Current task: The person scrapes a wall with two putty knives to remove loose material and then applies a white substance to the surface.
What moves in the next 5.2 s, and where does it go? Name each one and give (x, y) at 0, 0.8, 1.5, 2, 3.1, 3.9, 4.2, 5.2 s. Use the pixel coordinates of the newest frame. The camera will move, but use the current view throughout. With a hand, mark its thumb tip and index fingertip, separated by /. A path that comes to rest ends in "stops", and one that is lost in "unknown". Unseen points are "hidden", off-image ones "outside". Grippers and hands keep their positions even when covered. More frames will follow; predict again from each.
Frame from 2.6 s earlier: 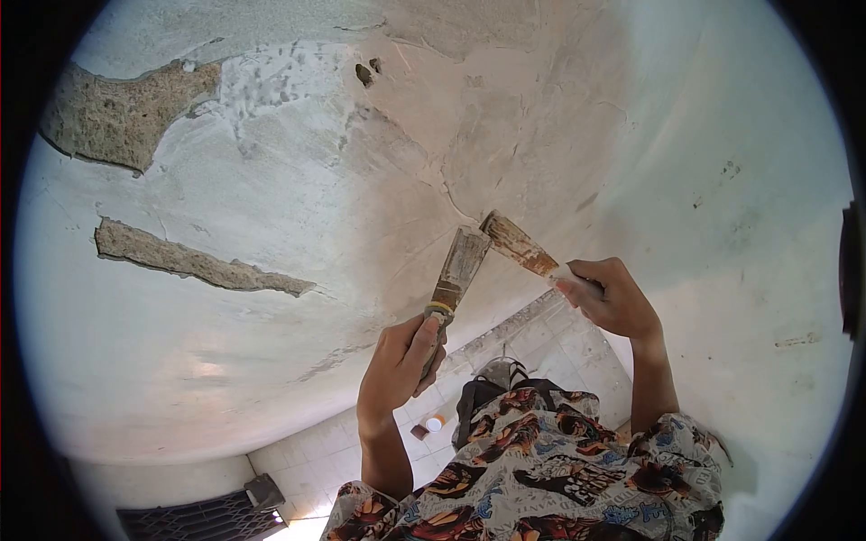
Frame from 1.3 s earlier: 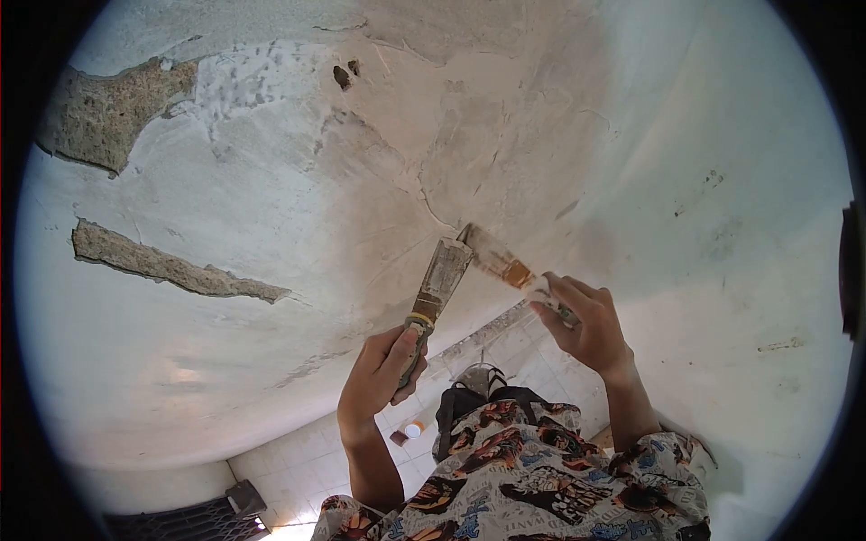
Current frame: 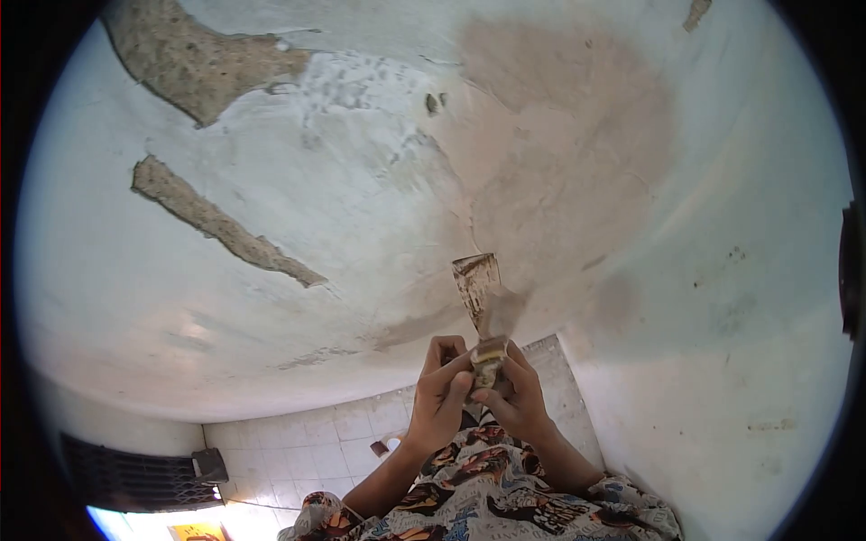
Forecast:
wide rusty putty knife with white handle: (480, 322) (405, 309) (399, 286) (403, 284) (412, 270) (421, 284) (427, 275) (409, 289)
narrow putty knife with grey and yellow handle: (491, 345) (481, 327) (425, 340) (411, 326) (398, 320) (444, 363) (442, 343) (445, 343)
left hand: (464, 371)/(472, 341) (406, 322)/(432, 321) (407, 324)/(429, 312) (413, 323)/(430, 310) (420, 326)/(435, 319) (426, 334)/(430, 310) (432, 333)/(427, 306) (417, 313)/(431, 309)
right hand: (471, 392)/(477, 364) (494, 369)/(487, 355) (435, 385)/(452, 353) (416, 375)/(437, 335) (408, 377)/(426, 335) (437, 404)/(443, 388) (437, 383)/(441, 371) (448, 363)/(442, 362)

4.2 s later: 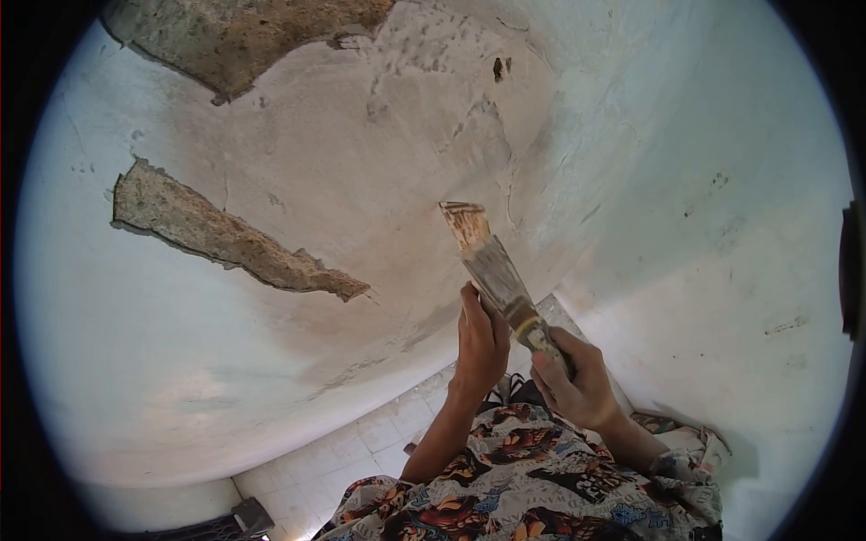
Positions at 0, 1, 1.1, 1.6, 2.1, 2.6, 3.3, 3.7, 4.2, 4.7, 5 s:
wide rusty putty knife with white handle: (474, 254) (461, 273) (454, 270) (449, 264) (445, 244) (449, 232) (453, 291) (435, 300) (429, 314) (490, 320) (510, 309)
narrow putty knife with grey and yellow handle: (522, 316) (522, 315) (511, 309) (504, 303) (495, 295) (481, 289) (544, 293) (623, 195) (543, 196) (457, 225) (471, 321)
left hand: (494, 312)/(482, 286) (477, 296)/(489, 287) (471, 294)/(482, 280) (470, 287)/(480, 280) (481, 292)/(484, 289) (487, 300)/(488, 288) (462, 312)/(475, 313) (445, 318)/(459, 321) (439, 337)/(452, 329) (496, 357)/(488, 331) (464, 362)/(432, 316)
right hand: (534, 356)/(526, 345) (537, 334)/(522, 336) (528, 330)/(514, 336) (518, 321)/(510, 340) (513, 316)/(509, 341) (501, 314)/(489, 331) (573, 307)/(545, 320) (619, 219)/(631, 189) (545, 233)/(548, 200) (500, 370)/(480, 324) (514, 368)/(481, 371)

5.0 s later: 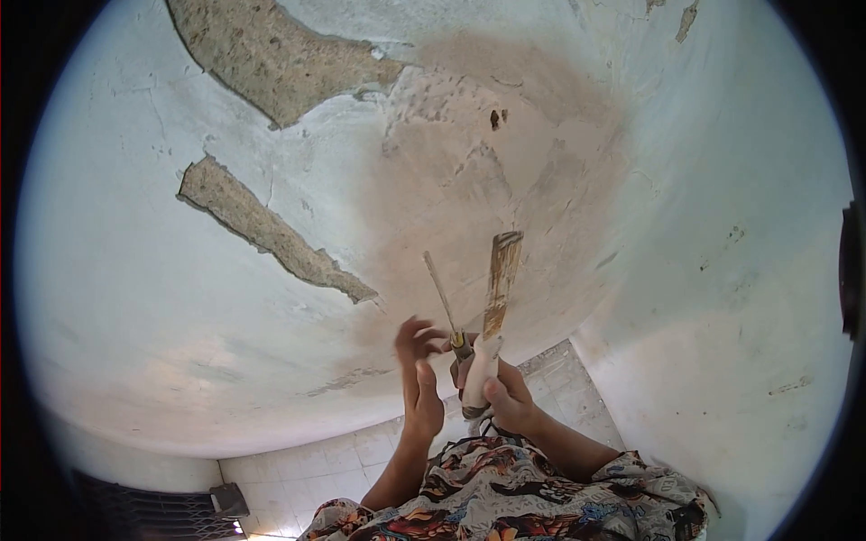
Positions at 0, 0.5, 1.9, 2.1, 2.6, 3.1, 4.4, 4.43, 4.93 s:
wide rusty putty knife with white handle: (492, 329) (489, 336) (468, 349) (483, 337) (545, 250) (524, 199) (510, 227) (511, 233) (528, 257)
narrow putty knife with grey and yellow handle: (456, 334) (450, 350) (420, 341) (436, 350) (385, 332) (379, 338) (395, 335) stops
left hand: (442, 366)/(425, 325) (463, 381)/(455, 346) (432, 351)/(420, 336) (444, 357)/(432, 340) (400, 344)/(400, 332) (395, 348)/(394, 336) (409, 346)/(408, 335) stops
right hand: (485, 380)/(459, 381) (505, 381)/(475, 398) (496, 377)/(486, 399) (509, 364)/(498, 385) (552, 293)/(558, 258) (525, 250)/(548, 216) (507, 268)/(532, 234) (509, 274)/(535, 241) (525, 293)/(547, 261)

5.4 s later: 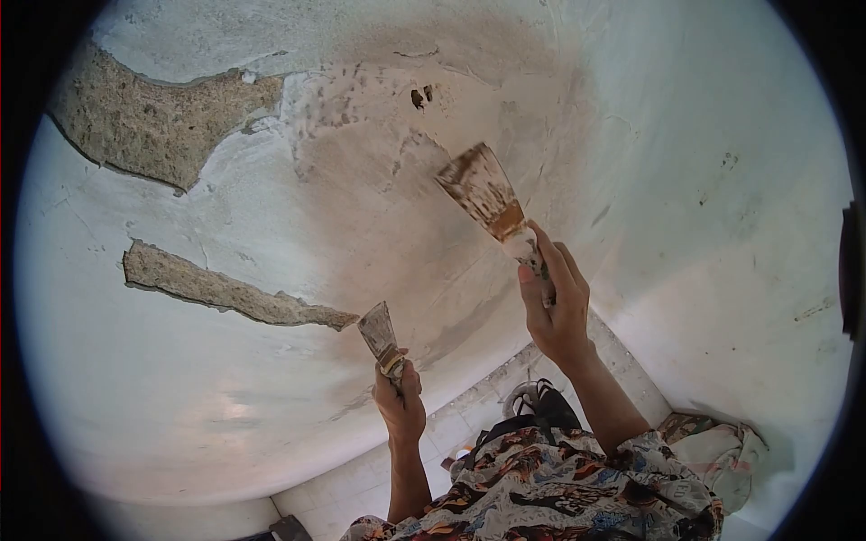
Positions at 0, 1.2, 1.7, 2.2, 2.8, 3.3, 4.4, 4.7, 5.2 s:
wide rusty putty knife with white handle: (509, 226) (505, 225) (551, 201) (540, 204) (523, 220) (537, 223) (516, 229) (514, 245) (534, 232)
left hand: (406, 365)/(405, 353) (406, 359)/(404, 347) (400, 361)/(398, 348) (398, 357)/(396, 346) (400, 360)/(398, 348) (403, 366)/(403, 354) (414, 371)/(412, 359) (413, 370)/(413, 358) (424, 367)/(423, 355)
right hand: (521, 270)/(534, 221) (540, 277)/(524, 228) (573, 251)/(574, 200) (560, 253)/(560, 208) (544, 274)/(546, 224) (556, 275)/(559, 225) (541, 291)/(541, 233) (536, 297)/(535, 250) (554, 278)/(555, 239)

